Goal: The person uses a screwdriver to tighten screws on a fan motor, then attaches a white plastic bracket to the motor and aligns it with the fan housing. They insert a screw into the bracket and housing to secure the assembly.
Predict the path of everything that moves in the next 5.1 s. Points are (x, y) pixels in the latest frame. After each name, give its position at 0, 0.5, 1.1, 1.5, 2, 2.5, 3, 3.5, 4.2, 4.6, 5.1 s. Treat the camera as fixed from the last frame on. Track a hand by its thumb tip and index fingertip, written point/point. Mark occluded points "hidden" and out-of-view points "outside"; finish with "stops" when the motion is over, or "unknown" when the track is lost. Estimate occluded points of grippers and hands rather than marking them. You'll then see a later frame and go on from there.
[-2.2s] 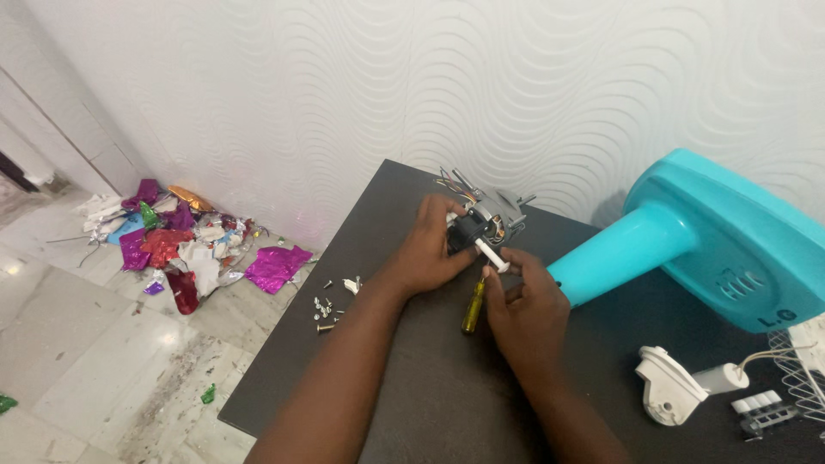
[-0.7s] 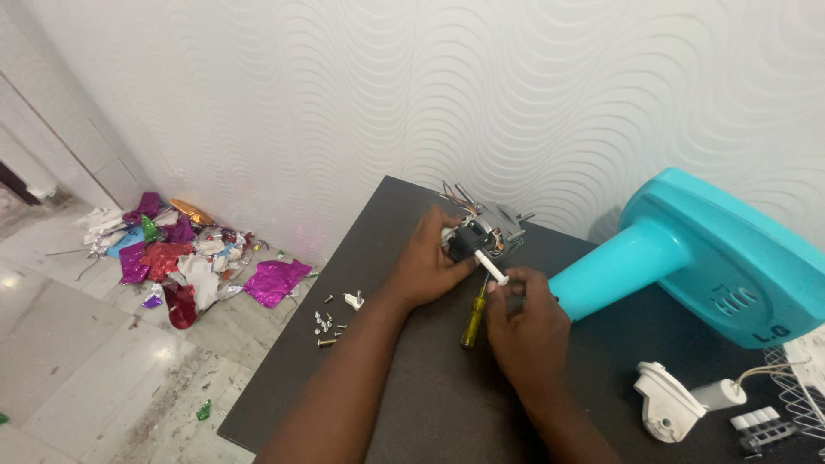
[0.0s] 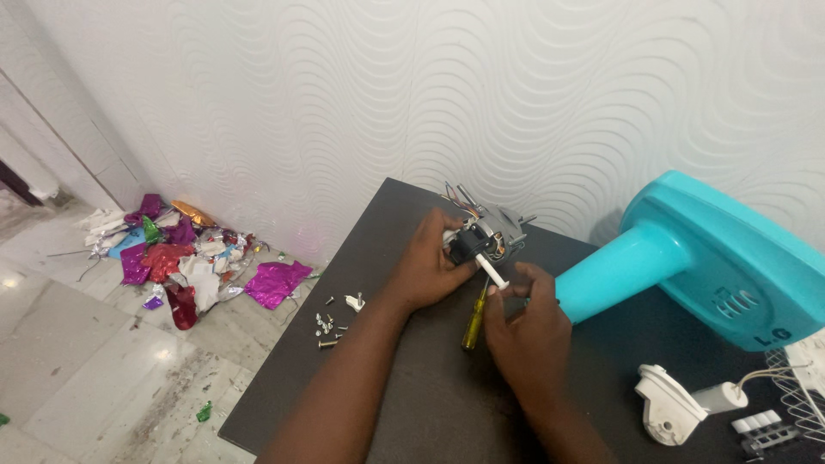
right hand: (492, 290)/(520, 269) (491, 284)/(511, 277) (485, 295)/(513, 274) (483, 295)/(515, 274) (488, 286)/(502, 280) (490, 291)/(504, 277) (487, 288)/(504, 278) (489, 286)/(503, 279) (489, 289)/(503, 280) (470, 302)/(496, 289) (477, 319)/(495, 292)

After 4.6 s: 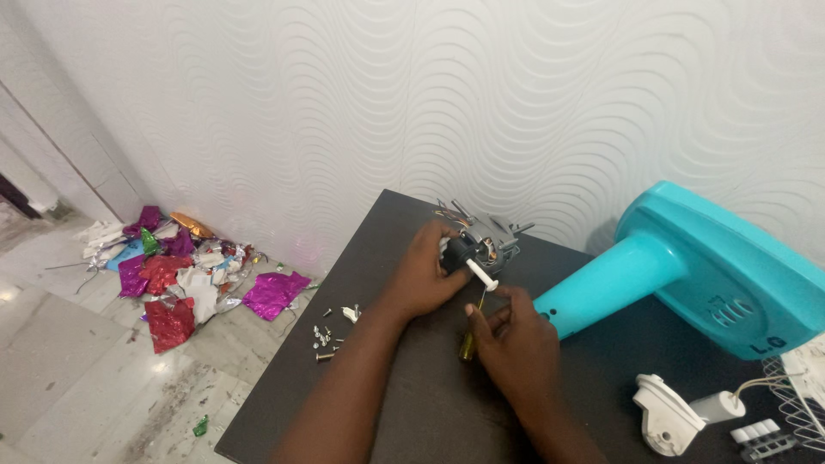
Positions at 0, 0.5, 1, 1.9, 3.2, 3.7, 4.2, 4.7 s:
yellow-handled screwdriver: (469, 338) (482, 320) (509, 305) (501, 297) (500, 297) (491, 278) (492, 279) (513, 301)
left hand: (470, 269)/(455, 236) (462, 266)/(450, 231) (454, 271)/(453, 239) (458, 271)/(459, 239) (469, 275)/(470, 242) stops
right hand: (468, 312)/(494, 299) (475, 329)/(493, 302) (505, 308)/(514, 290) (492, 296)/(500, 280) (494, 303)/(514, 288) (498, 286)/(507, 307) (501, 283)/(495, 309) (500, 291)/(507, 297)

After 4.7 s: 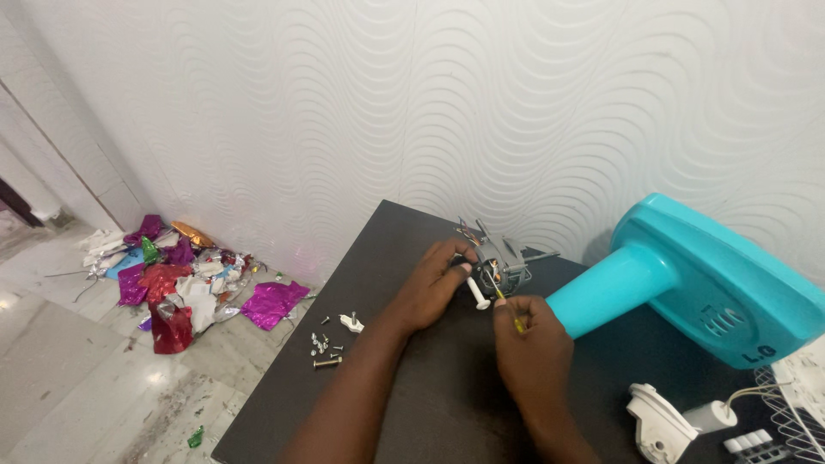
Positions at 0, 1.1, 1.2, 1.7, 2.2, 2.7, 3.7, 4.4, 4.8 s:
grey metal fan motor: (496, 264) (496, 265) (495, 264) (494, 264) (497, 264) (497, 265) (496, 263) (482, 268) (474, 267)
left hand: (464, 268)/(470, 258) (474, 277)/(470, 261) (475, 276)/(470, 259) (475, 274)/(467, 260) (461, 260)/(471, 262) (463, 263)/(472, 264) (478, 267)/(470, 263) (458, 271)/(451, 254) (448, 265)/(444, 247)

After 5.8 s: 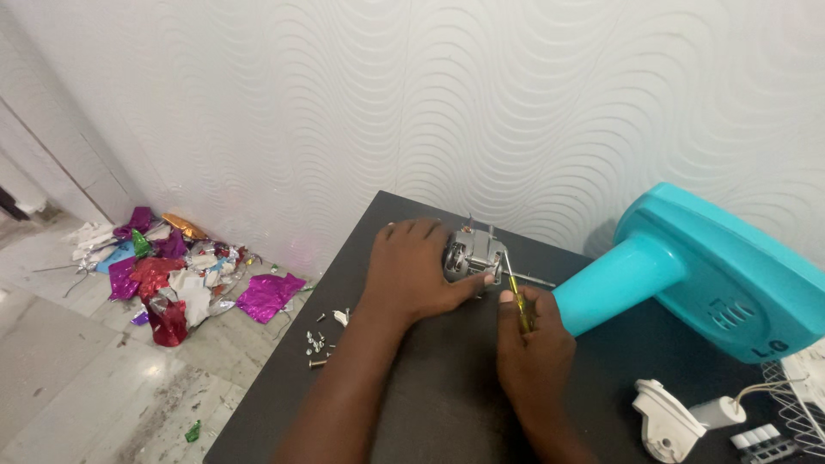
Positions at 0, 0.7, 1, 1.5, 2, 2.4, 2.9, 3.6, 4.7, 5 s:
grey metal fan motor: (473, 256) (458, 252) (455, 251) (451, 249) (457, 246) (448, 242) (433, 241) (438, 244) (424, 254) (424, 254)
yellow-handled screwdriver: (520, 303) (521, 301) (523, 295) (496, 301) (486, 305) (489, 310) (488, 331) (495, 404) (497, 397) (497, 397)
left hand: (488, 279)/(448, 231) (455, 273)/(429, 217) (442, 263)/(426, 216) (431, 255)/(434, 206) (474, 260)/(438, 209) (461, 257)/(437, 215) (439, 255)/(423, 215) (440, 259)/(433, 214) (501, 293)/(519, 279) (503, 293)/(517, 282)
right hand: (508, 295)/(517, 295) (508, 292)/(519, 293) (510, 287)/(520, 285) (481, 300)/(492, 297) (472, 306)/(476, 292) (471, 307)/(474, 298) (460, 321)/(477, 334) (459, 353)/(486, 372) (463, 359)/(487, 370) (465, 363)/(485, 368)

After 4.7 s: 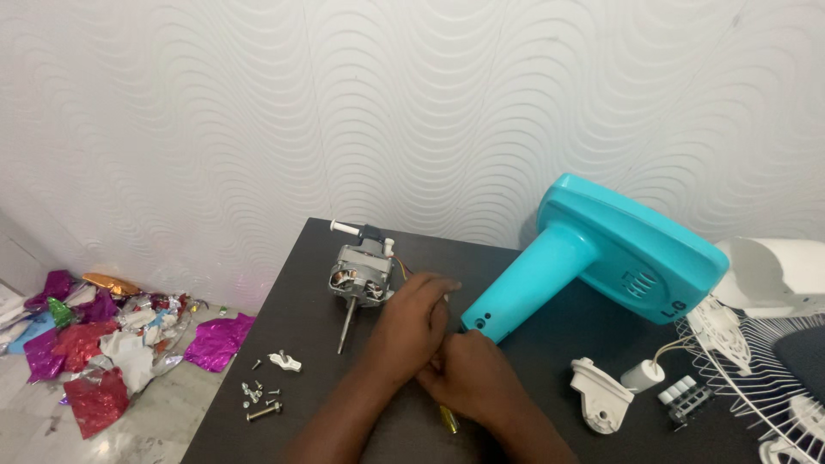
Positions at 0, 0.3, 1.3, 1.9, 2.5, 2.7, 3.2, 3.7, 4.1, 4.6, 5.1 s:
white plastic bracket: (601, 394) (601, 394) (601, 394) (601, 394) (601, 394) (601, 394) (601, 394) (601, 394) (588, 387) (573, 379) (570, 397)
left hand: (440, 300)/(455, 283) (444, 298)/(456, 285) (459, 311)/(463, 293) (502, 326)/(500, 288) (501, 333)/(490, 270) (504, 334)/(495, 270) (505, 329)/(492, 268) (504, 321)/(491, 267) (508, 330)/(492, 266) (509, 330)/(495, 265) (509, 321)/(502, 258)
right hand: (417, 370)/(441, 376) (420, 374)/(440, 374) (502, 288)/(507, 292) (543, 287)/(537, 294) (540, 286)/(537, 292) (545, 287)/(541, 296) (547, 288)/(539, 301) (514, 315)/(525, 313) (554, 310)/(567, 322) (599, 294)/(585, 303) (548, 331)/(573, 290)

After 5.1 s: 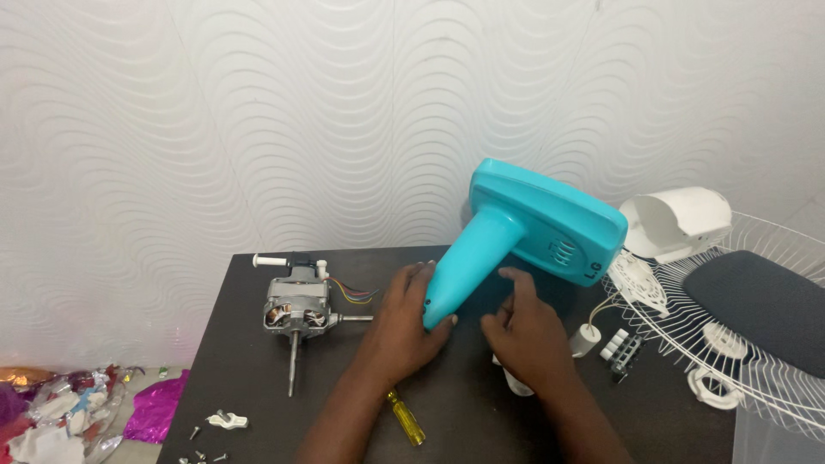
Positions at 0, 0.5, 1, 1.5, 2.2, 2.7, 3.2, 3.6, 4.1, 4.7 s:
turquoise fan base housing: (522, 229) (514, 227) (514, 227) (514, 227) (512, 228) (509, 227) (506, 222) (524, 218) (538, 214) (536, 215)
white plastic bracket: (516, 378) (499, 362) (500, 358) (495, 347) (447, 276) (432, 271) (435, 267) (428, 285) (416, 291) (396, 304)
left hand: (450, 318)/(432, 258) (475, 347)/(472, 293) (476, 361)/(468, 334) (466, 341)/(463, 327) (423, 288)/(417, 280) (413, 285)/(406, 285) (419, 284)/(410, 282) (417, 307)/(400, 309) (423, 321)/(388, 267) (408, 337)/(386, 290)
right hand: (489, 318)/(504, 275) (510, 290)/(510, 275) (528, 285)/(511, 282) (529, 281)/(513, 280) (498, 260)/(483, 272) (471, 247)/(467, 282) (464, 254)/(474, 280) (468, 248)/(475, 270) (477, 243)/(472, 249) (468, 246)/(479, 240)

